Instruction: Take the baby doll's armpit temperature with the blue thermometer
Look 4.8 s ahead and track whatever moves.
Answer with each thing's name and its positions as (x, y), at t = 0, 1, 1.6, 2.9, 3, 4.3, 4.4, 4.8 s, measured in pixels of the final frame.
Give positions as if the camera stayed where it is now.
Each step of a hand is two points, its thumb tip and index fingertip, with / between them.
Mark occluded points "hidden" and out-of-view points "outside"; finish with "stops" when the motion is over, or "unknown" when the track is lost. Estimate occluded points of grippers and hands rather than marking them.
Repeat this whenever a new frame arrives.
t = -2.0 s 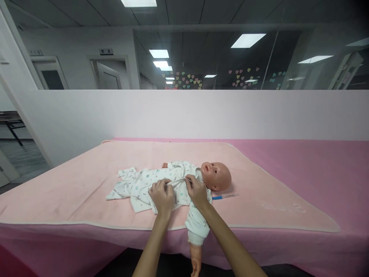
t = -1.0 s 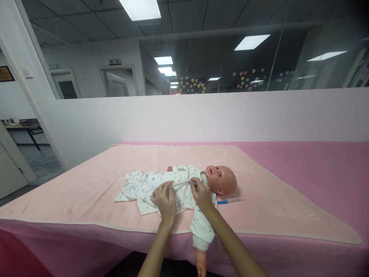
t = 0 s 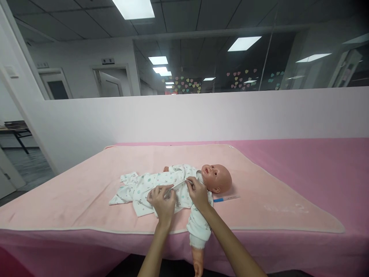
left hand: (170, 190)/(173, 187) (167, 180)/(171, 176) (193, 184)/(192, 181) (185, 163)/(185, 162) (176, 169)/(180, 163) (178, 166)/(176, 170) stops
right hand: (188, 182)/(186, 182) (205, 189)/(202, 184) (239, 200)/(234, 193) (189, 165)/(187, 162) (189, 165)/(188, 164) (222, 165)/(211, 168) (222, 165)/(212, 168) (227, 162)/(220, 165)

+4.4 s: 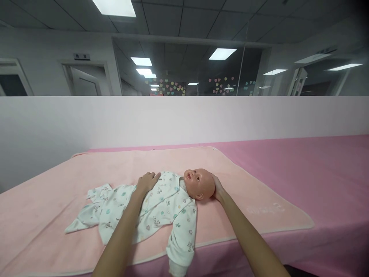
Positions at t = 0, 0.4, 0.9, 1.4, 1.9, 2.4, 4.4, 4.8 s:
right hand: (206, 171)/(196, 175) (210, 167)/(204, 171) (208, 168)/(196, 175) (207, 169)/(195, 176) (209, 169)/(201, 171) (207, 170)/(196, 174) (213, 168)/(209, 169) (172, 182)/(168, 180)

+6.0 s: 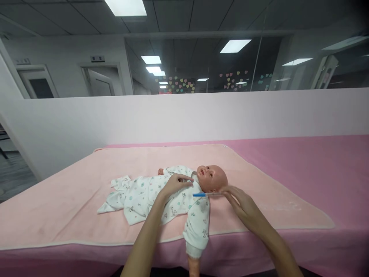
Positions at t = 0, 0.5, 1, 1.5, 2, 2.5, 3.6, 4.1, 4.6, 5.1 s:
blue-tipped thermometer: (209, 195) (232, 209) stops
left hand: (193, 184)/(193, 182) (184, 175)/(188, 175) (184, 173)/(186, 173) (190, 179)/(192, 178) (189, 178)/(191, 178) (189, 181)/(192, 179) (188, 181)/(189, 177) (187, 179)/(190, 177) (188, 179)/(190, 177) (186, 189)/(190, 176)
right hand: (227, 193)/(219, 194) (234, 203)/(230, 197) (193, 182)/(188, 177) (192, 182)/(187, 179) (192, 181)/(188, 178) (192, 182)/(189, 178) (190, 184)/(189, 181) (191, 183)/(189, 181) stops

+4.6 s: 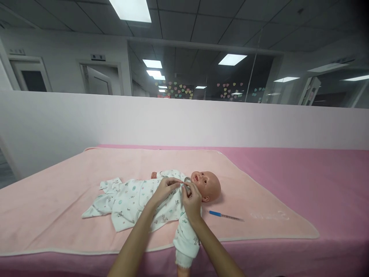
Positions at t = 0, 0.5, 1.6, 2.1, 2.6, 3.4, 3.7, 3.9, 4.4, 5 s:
left hand: (181, 184)/(184, 182) (180, 194)/(184, 181) (164, 195)/(168, 193) (167, 196)/(168, 197) (166, 196)/(170, 190) (167, 196)/(169, 194) (167, 196)/(169, 196) (167, 195)/(169, 195) (166, 195)/(169, 195) (166, 197)/(165, 201)
right hand: (185, 187)/(183, 185) (187, 186)/(184, 183) (172, 195)/(168, 194) (174, 193)/(169, 191) (174, 193)/(169, 190) (174, 195)/(168, 193) (174, 194)/(168, 193) (174, 193)/(169, 192) (174, 192)/(170, 191) (176, 192)/(172, 192)

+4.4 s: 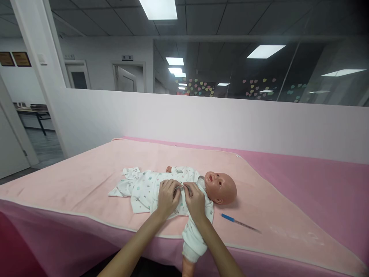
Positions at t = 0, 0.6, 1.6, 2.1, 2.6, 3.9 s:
left hand: (178, 188)/(182, 189) (179, 190)/(177, 194) (170, 196)/(172, 193) stops
right hand: (187, 187)/(183, 185) (188, 187)/(184, 186) (176, 193)/(173, 192) stops

